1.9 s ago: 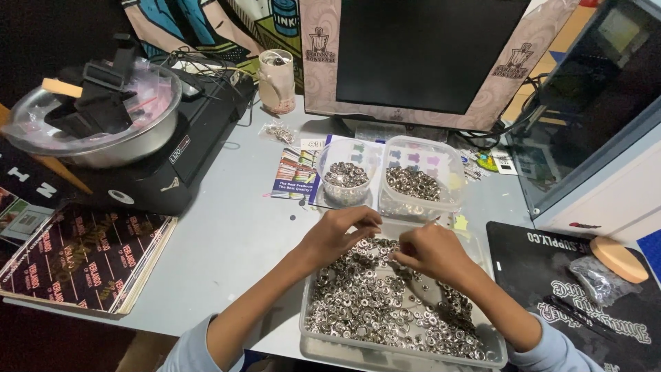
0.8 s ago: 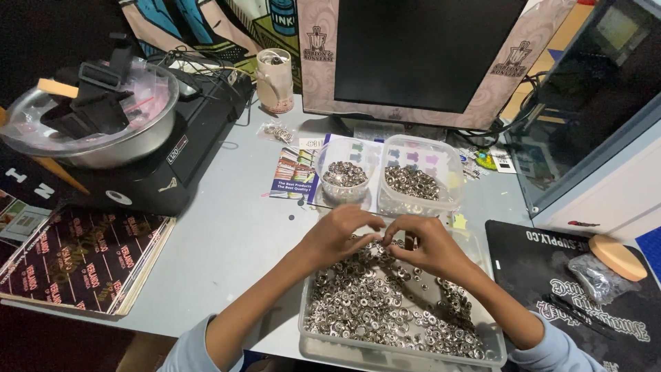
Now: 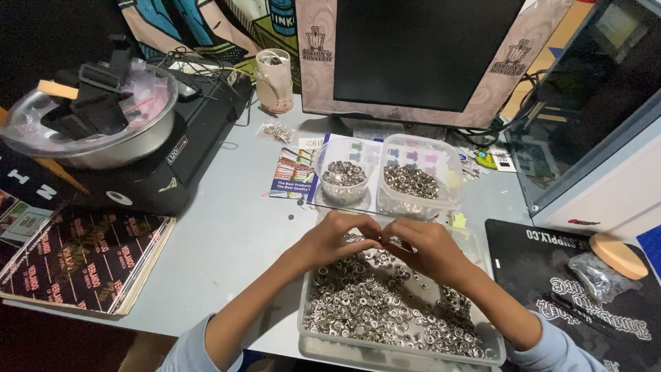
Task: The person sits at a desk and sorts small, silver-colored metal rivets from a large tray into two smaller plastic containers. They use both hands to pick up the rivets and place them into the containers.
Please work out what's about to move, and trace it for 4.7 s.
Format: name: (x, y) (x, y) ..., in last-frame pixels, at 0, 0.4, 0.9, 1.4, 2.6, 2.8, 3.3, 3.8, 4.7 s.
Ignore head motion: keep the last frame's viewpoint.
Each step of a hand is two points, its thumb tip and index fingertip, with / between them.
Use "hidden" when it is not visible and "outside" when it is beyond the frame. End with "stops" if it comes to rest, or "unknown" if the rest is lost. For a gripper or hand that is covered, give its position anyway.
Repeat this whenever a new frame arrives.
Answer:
small silver rivet: (380, 241) (378, 235) (380, 233) (384, 228) (414, 202) (434, 190) hidden hidden hidden
left hand: (378, 245)/(382, 236) (378, 240)/(387, 220) (376, 237)/(382, 228) (377, 235)/(376, 223) (361, 214)/(367, 208) (363, 219)/(369, 215) (364, 220)/(370, 214) (364, 222)/(370, 217) (375, 245)/(378, 234)
right hand: (387, 245)/(380, 239) (388, 234)/(381, 231) (390, 237)/(383, 234) (392, 230)/(388, 227) (416, 209)/(416, 203) (435, 196)/(435, 192) (375, 314)/(349, 280) (433, 317)/(418, 320) (388, 243)/(384, 236)

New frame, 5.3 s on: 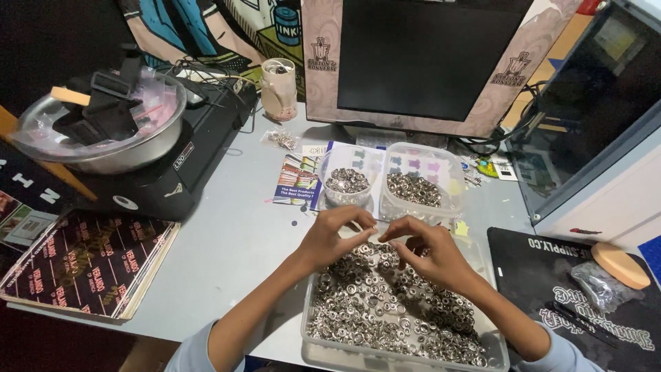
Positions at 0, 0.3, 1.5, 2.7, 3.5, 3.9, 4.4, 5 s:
small round clear plastic container: (348, 179) (348, 179) (353, 191) (355, 197) stops
small silver rivet: (375, 228) (351, 201) hidden hidden hidden hidden hidden hidden
small silver rivet: hidden hidden hidden (383, 247) (382, 238) (361, 202) hidden hidden
left hand: (374, 234)/(371, 229) (349, 207)/(350, 203) (352, 215)/(356, 211) (380, 243)/(380, 243) (378, 242)/(384, 234) (354, 210)/(359, 202) (355, 209)/(364, 198) (407, 243)/(414, 235)
right hand: (393, 247)/(385, 236) (396, 250)/(386, 245) (393, 275)/(382, 263) (392, 268)/(386, 263) (398, 245)/(387, 231) (400, 251)/(386, 237) (403, 260)/(389, 248) (393, 286)/(398, 278)

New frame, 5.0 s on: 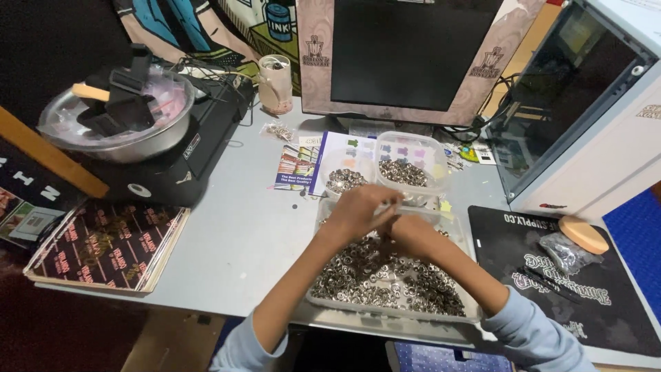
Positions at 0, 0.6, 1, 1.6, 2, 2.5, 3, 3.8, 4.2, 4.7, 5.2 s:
small silver rivet: hidden (379, 198) (356, 172) hidden hidden hidden hidden hidden hidden hidden hidden
left hand: (394, 209)/(400, 202) (382, 202)/(380, 191) (353, 176)/(356, 171) (351, 179)/(356, 175) (353, 183)/(358, 182) (357, 184)/(363, 188) (357, 186)/(363, 190) (360, 188)/(365, 193) (362, 190)/(366, 194) (371, 198)/(378, 192) (380, 200)/(383, 187)
right hand: (384, 251)/(388, 244) (384, 202)/(382, 198) (391, 269)/(385, 262) (391, 275)/(387, 267) (395, 280)/(390, 271) (379, 236)/(377, 233) (414, 184)/(411, 165) (381, 242)/(378, 237) (379, 252)/(377, 246) (385, 204)/(381, 194) (385, 199)/(385, 195)

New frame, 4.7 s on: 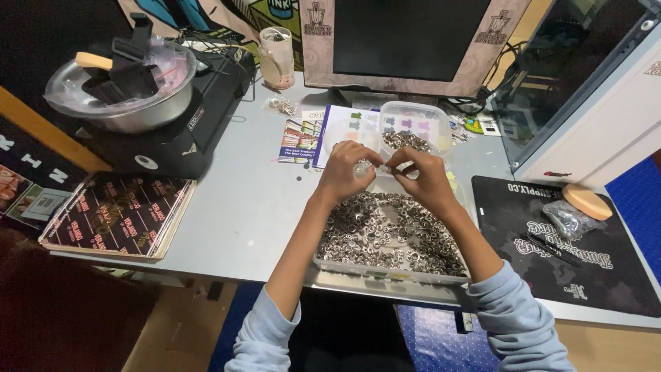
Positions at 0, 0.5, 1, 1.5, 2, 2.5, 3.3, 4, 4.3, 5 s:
small silver rivet: (385, 167) (387, 166) (369, 153) hidden hidden hidden hidden hidden hidden hidden
small silver rivet: hidden hidden hidden hidden (385, 186) (382, 167) hidden hidden hidden hidden
small silver rivet: hidden hidden hidden hidden hidden hidden (365, 221) (380, 166) (386, 166) hidden
left hand: (376, 169)/(383, 163) (386, 170)/(389, 157) (367, 157)/(371, 150) (346, 152)/(359, 148) (381, 171)/(384, 160) (378, 168)/(383, 160) (356, 146)/(358, 139) (381, 163)/(385, 157) (384, 170)/(390, 159) (360, 156)/(370, 152)
right hand: (390, 175)/(387, 165) (390, 170)/(391, 165) (386, 180)/(383, 168) (389, 222)/(384, 218) (389, 195)/(384, 188) (389, 174)/(383, 168) (368, 224)/(363, 215) (386, 174)/(382, 168) (389, 169)/(386, 164) (394, 219)/(392, 215)

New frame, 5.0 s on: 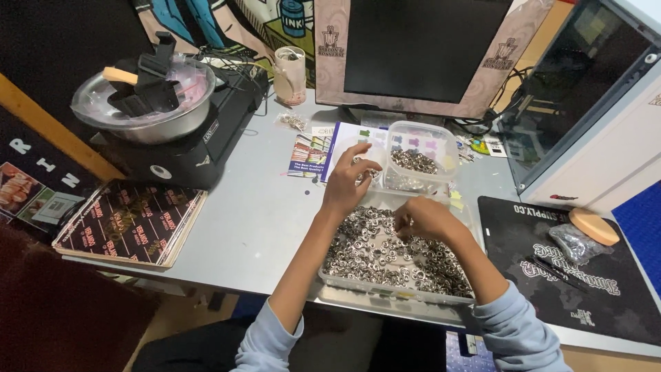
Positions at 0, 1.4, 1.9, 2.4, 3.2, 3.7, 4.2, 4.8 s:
small round clear plastic container: (359, 167) (359, 167) (359, 167) (356, 151) (354, 138) (352, 135) (354, 151) (354, 154)
left hand: (368, 174)/(378, 170) (372, 165)/(372, 159) (375, 186)/(356, 167) (365, 149)/(332, 115) (360, 160)/(340, 145) (353, 157)/(332, 150) (356, 160)/(331, 149) (361, 160)/(333, 148)
right hand: (400, 237)/(398, 234) (393, 233)/(389, 227) (393, 240)/(390, 235) (390, 234)/(389, 231) (414, 181)/(409, 174) (440, 155)/(435, 151) (434, 180)/(442, 177) (438, 172)/(451, 169)

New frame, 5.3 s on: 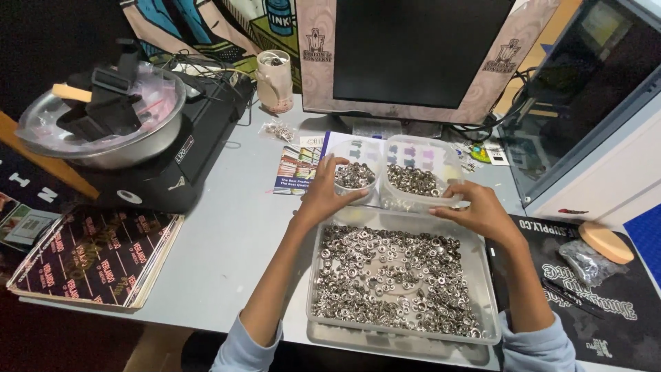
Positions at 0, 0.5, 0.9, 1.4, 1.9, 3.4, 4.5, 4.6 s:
left hand: (369, 196)/(347, 164) (339, 214)/(317, 153) (341, 201)/(313, 148) (378, 245)/(384, 235) (368, 245)/(377, 239) (385, 217)/(387, 205) (385, 219)/(387, 210) (381, 214)/(384, 207)
right hand: (434, 213)/(442, 205) (442, 233)/(432, 230) (438, 236)/(435, 236) (434, 202)/(437, 200) (414, 215)/(407, 208) (392, 212)/(388, 204) (394, 220)/(391, 213) (395, 222)/(390, 214)

